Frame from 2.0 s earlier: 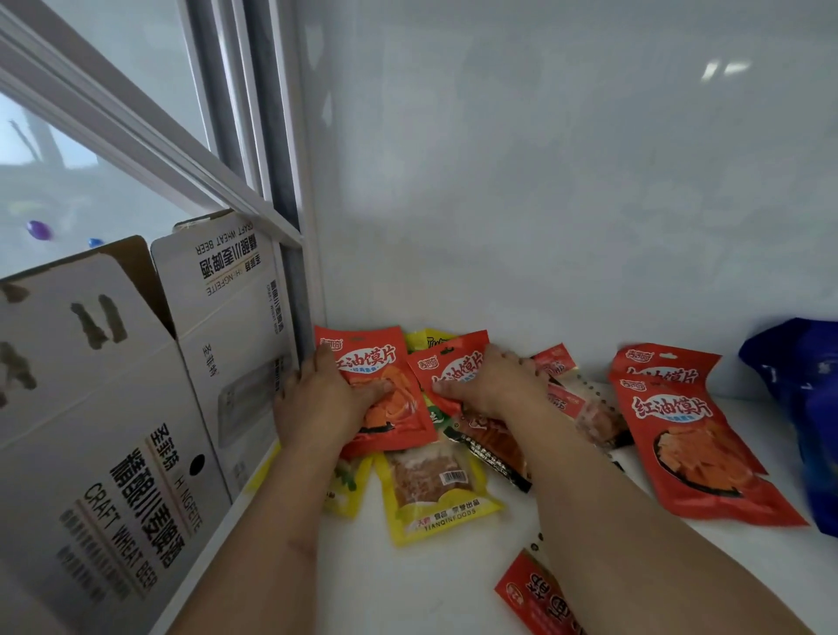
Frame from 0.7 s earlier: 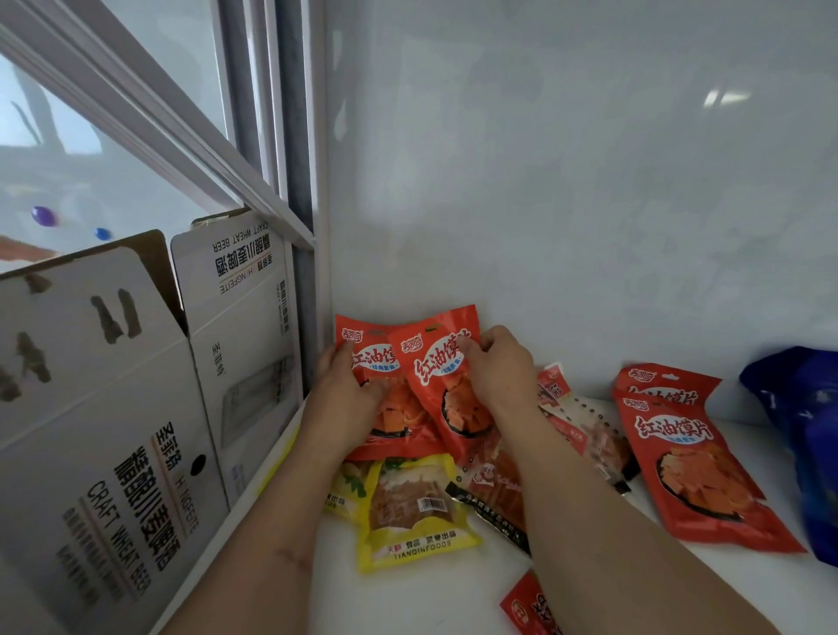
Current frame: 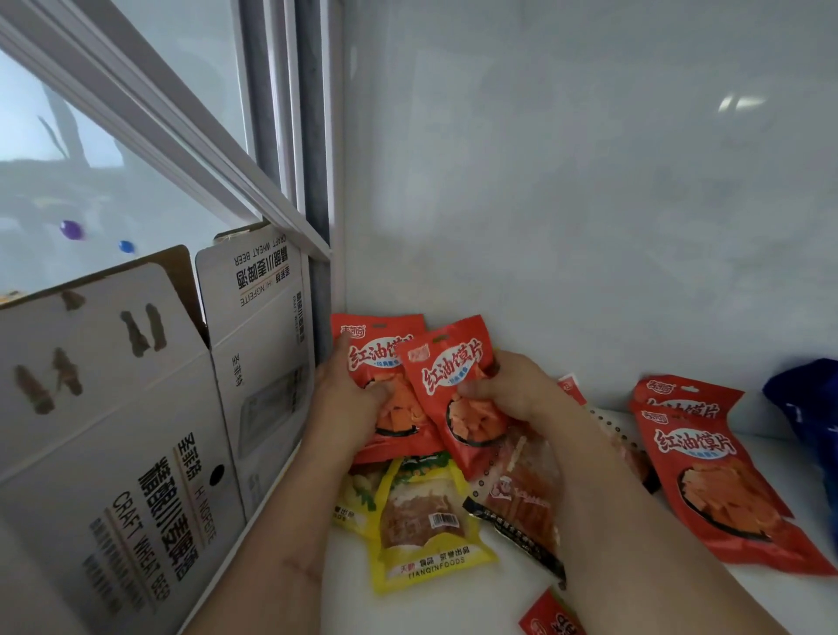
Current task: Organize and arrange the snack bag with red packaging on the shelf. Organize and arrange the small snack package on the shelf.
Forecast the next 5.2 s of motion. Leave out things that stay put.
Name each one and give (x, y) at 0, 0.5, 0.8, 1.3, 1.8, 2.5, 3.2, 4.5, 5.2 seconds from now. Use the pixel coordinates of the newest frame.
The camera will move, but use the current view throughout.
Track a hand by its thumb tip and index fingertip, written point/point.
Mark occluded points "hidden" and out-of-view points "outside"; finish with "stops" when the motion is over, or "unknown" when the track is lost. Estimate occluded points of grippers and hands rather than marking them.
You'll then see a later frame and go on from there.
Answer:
red snack bag: (385, 386) (394, 380) (423, 381) (549, 458) (712, 633) (716, 586) (787, 589) (818, 597) (818, 597)
red snack bag: (461, 390) (518, 326) (536, 318) (679, 389) (814, 523) (748, 525) (751, 511) (777, 465) (777, 465)
small clear snack packet with red and black top: (609, 432) (609, 432) (609, 432) (609, 432) (609, 432) (609, 432) (609, 432) (613, 449) (559, 460)
small clear snack packet with red and black top: hidden hidden hidden hidden hidden hidden (553, 457) (553, 457) (480, 451)
left hand: (391, 382)/(351, 328) (394, 373)/(378, 345) (424, 373)/(414, 347) (543, 441)/(526, 411) (693, 596)/(654, 540) (704, 562)/(670, 514) (792, 578)/(733, 520) (618, 518)/(507, 444) (508, 474)/(450, 406)
right hand: (455, 390)/(460, 370) (519, 318)/(526, 318) (519, 325)/(522, 317) (694, 383)/(696, 379) outside (783, 522)/(783, 508) (798, 503)/(799, 494) (644, 430)/(633, 402) (590, 407)/(576, 434)

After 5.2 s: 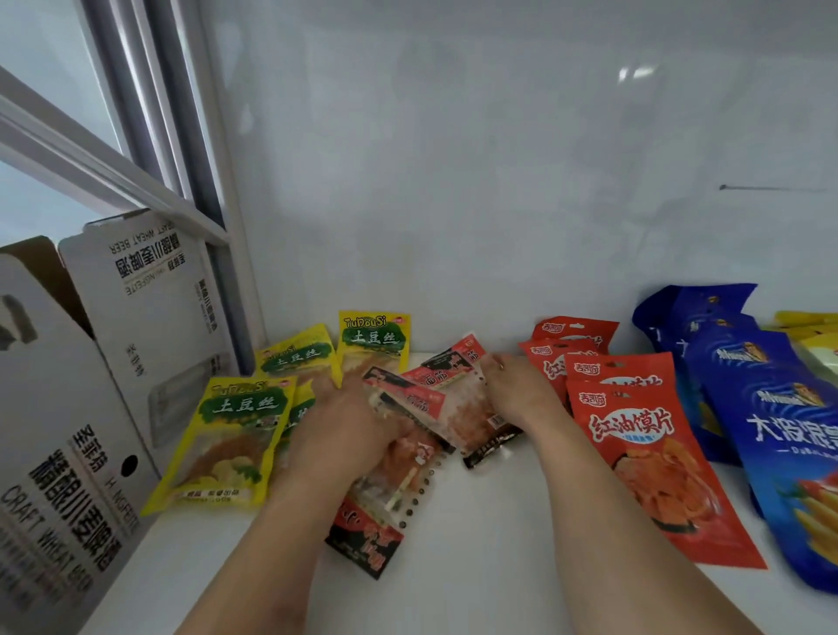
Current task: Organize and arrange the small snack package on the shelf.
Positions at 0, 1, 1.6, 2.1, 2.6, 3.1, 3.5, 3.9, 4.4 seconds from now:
small clear snack packet with red and black top: (469, 402) (493, 367) (512, 334) (488, 348) (477, 343) stops
small clear snack packet with red and black top: (399, 406) (420, 409) (481, 371) (488, 382) (477, 388) (479, 404) stops
small clear snack packet with red and black top: (389, 495) (389, 495) (389, 495) (389, 495) (389, 495) (389, 495) (389, 495) (390, 542) (417, 562)
small clear snack packet with red and black top: (376, 423) (376, 423) (376, 423) (376, 423) (376, 423) (366, 439) (366, 465) (373, 468) (400, 486)
left hand: (413, 416)/(361, 368) (469, 362)/(423, 339) (474, 398)/(462, 386) (477, 392)/(450, 401) (398, 370)/(370, 363) (387, 417)/(339, 403) (403, 452)/(364, 430) (367, 418)/(375, 425) (381, 430)/(370, 427)
right hand: (487, 351)/(482, 378) (499, 342)/(499, 345) (519, 337)/(508, 339) (500, 347)/(496, 348) (481, 336)/(512, 323) (433, 406)/(450, 409) (427, 416)/(432, 420) (395, 463)/(385, 426) (401, 550)/(392, 469)

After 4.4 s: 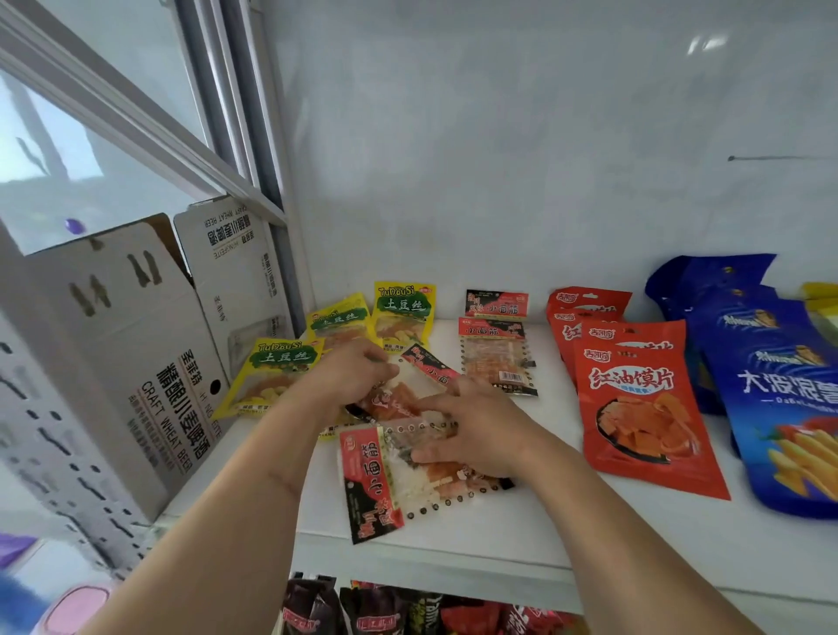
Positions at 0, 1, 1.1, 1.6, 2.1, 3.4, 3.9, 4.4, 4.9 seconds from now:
small clear snack packet with red and black top: (426, 471) (510, 379) (508, 381) (508, 379) (498, 352) stops
small clear snack packet with red and black top: (403, 389) (378, 370) (374, 369) (416, 385) (493, 410) (502, 410) stops
yellow and green snack packet: (268, 378) (268, 378) (268, 378) (268, 378) (268, 378) (248, 380) (244, 382) (266, 367) (266, 367)
yellow and green snack packet: (342, 327) (342, 327) (342, 327) (342, 327) (342, 327) (342, 327) (342, 327) (342, 330) (367, 332)
left hand: (400, 367)/(392, 367) (368, 357)/(375, 362) (365, 354)/(376, 359) (405, 365)/(407, 375) (464, 394)/(462, 392) (332, 323)/(306, 331) (365, 375)/(351, 369) (352, 328)/(310, 323) (370, 341)/(347, 319)
right hand: (409, 450)/(408, 397) (515, 368)/(535, 370) (516, 372)/(537, 373) (521, 376)/(541, 370) (517, 355)/(523, 362) (384, 324)/(403, 322) (390, 326)/(413, 333) (396, 308)/(431, 319) (409, 310)/(403, 320)

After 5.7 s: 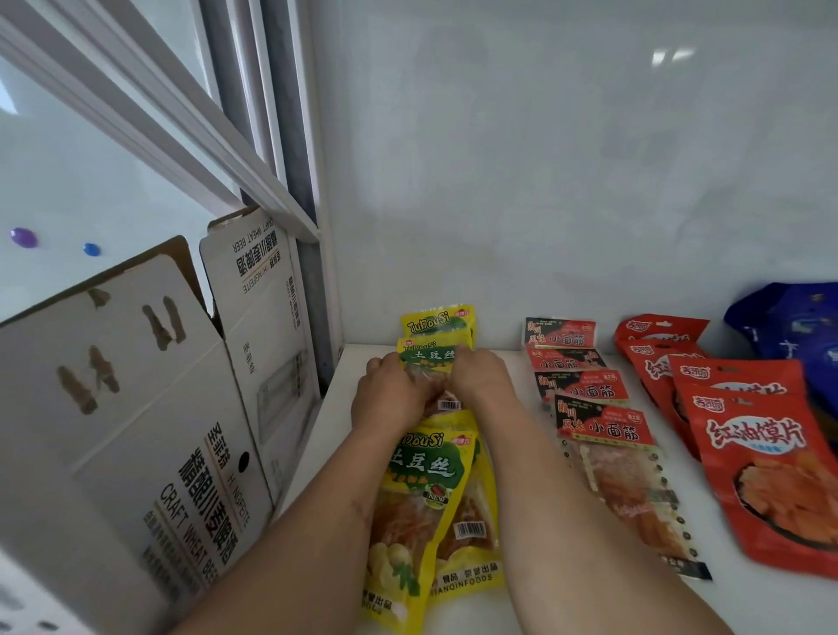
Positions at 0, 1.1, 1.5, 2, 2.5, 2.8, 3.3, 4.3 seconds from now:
yellow and green snack packet: (412, 524) (405, 591) (403, 589) (428, 510) (445, 509) (444, 501) (445, 505) (447, 494)
yellow and green snack packet: (463, 508) (484, 536) (497, 515) (443, 421) (437, 424) (433, 417) (439, 403) (427, 398)
yellow and green snack packet: (435, 373) (434, 357) (434, 357) (434, 357) (434, 357) (434, 357) (428, 356) (421, 365)
left hand: (445, 374)/(409, 367) (425, 518)/(347, 473) (406, 514)/(328, 457) (429, 477)/(377, 417) (428, 442)/(371, 419) (425, 439)/(404, 421) (426, 377)/(385, 381) (489, 482)/(439, 420)
right hand: (468, 350)/(466, 360) (495, 448)/(494, 469) (510, 439)/(499, 459) (501, 369)/(463, 411) (486, 396)/(488, 396) (467, 405)/(484, 390) (455, 337)/(480, 341) (418, 335)/(444, 336)

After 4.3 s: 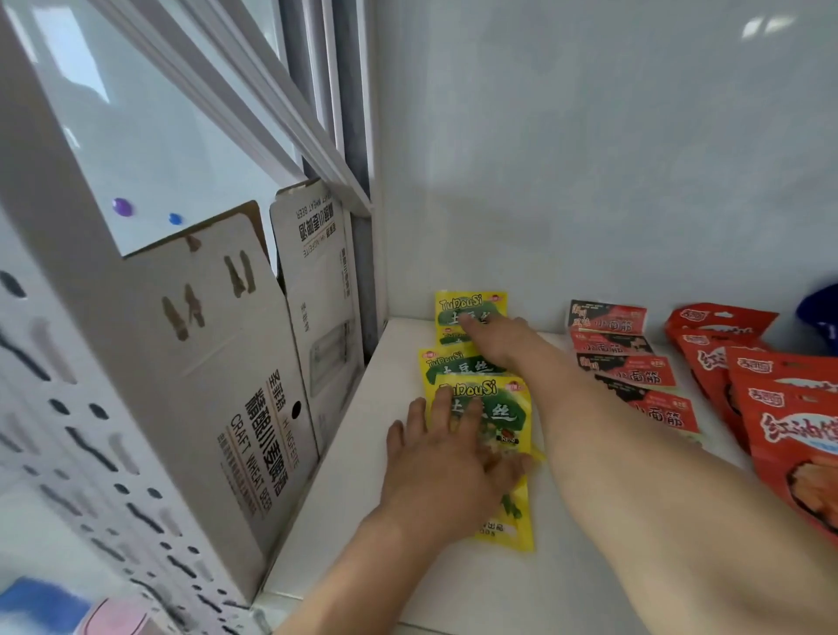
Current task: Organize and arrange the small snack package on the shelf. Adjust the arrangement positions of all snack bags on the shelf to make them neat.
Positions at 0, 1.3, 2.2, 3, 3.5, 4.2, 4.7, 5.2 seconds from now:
small clear snack packet with red and black top: (613, 346) (613, 346) (613, 346) (613, 346) (605, 344) (595, 343) (594, 337) (589, 344)
small clear snack packet with red and black top: (627, 373) (627, 373) (627, 373) (626, 374) (615, 365) (610, 366) (625, 371) (605, 366)
small clear snack packet with red and black top: (657, 416) (657, 416) (657, 416) (663, 473) (652, 459) (644, 464) (644, 464) (650, 460)
yellow and green snack packet: (465, 367) (484, 368) (474, 367) (464, 367) stops
yellow and green snack packet: (461, 340) (468, 330) (475, 330) (473, 338) stops
left hand: (521, 449)/(476, 389) (467, 332)/(447, 326) (468, 311)/(448, 324) (620, 387)/(583, 363) (638, 401)/(592, 361) (648, 364)/(584, 360) (618, 337)/(581, 334) (726, 478)/(652, 412)
right hand: (460, 310)/(486, 314) (525, 311)/(523, 325) (492, 332)/(511, 332) (667, 376)/(655, 358) (646, 356)/(642, 339) (618, 311)/(614, 314) (625, 302)/(625, 309) (617, 319)/(607, 337)

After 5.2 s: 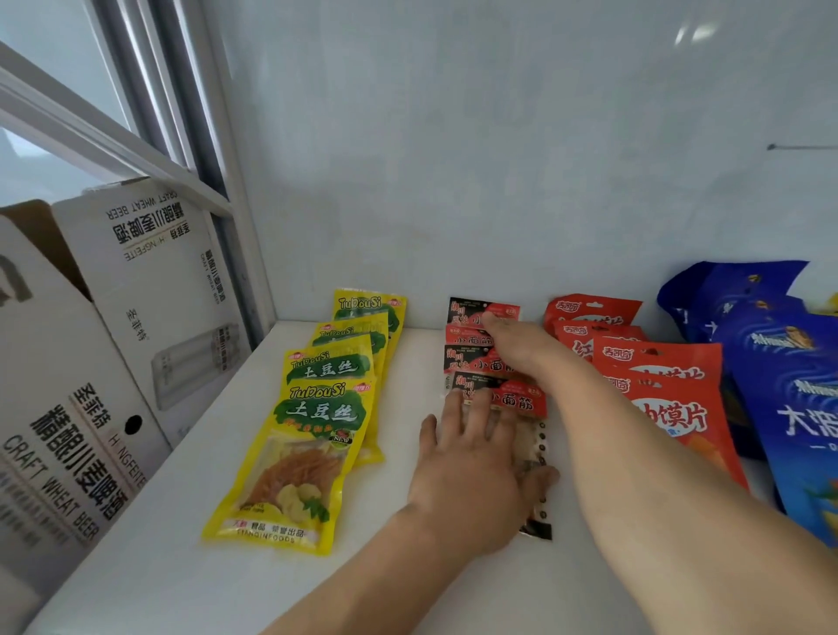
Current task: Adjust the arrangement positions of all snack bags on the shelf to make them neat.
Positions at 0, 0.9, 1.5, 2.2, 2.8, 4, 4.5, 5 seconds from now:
red snack bag: (674, 432) (674, 432) (674, 432) (648, 463) (648, 463) (680, 484) (654, 473) (646, 470)
red snack bag: (659, 361) (659, 361) (673, 367) (642, 366) (630, 360) (626, 378) (630, 385) (630, 385)
red snack bag: (581, 346) (581, 346) (581, 346) (581, 346) (581, 346) (587, 341) (583, 359) (573, 364)
small clear snack packet with red and black top: (500, 452) (493, 445) (487, 438) (491, 444) stops
left hand: (548, 466)/(508, 403) (529, 451)/(497, 399) (526, 437)/(491, 393) (665, 390)/(599, 371) (635, 393)/(601, 353) (748, 476)/(664, 404) (718, 467)/(652, 399) (704, 464)/(643, 401)
right hand: (486, 313)/(487, 332) (483, 343)/(475, 346) (609, 346)/(610, 327) (672, 371)/(702, 350) (649, 368)/(651, 354) (598, 312)/(584, 320) (601, 314)/(582, 356) (591, 342)/(581, 346)

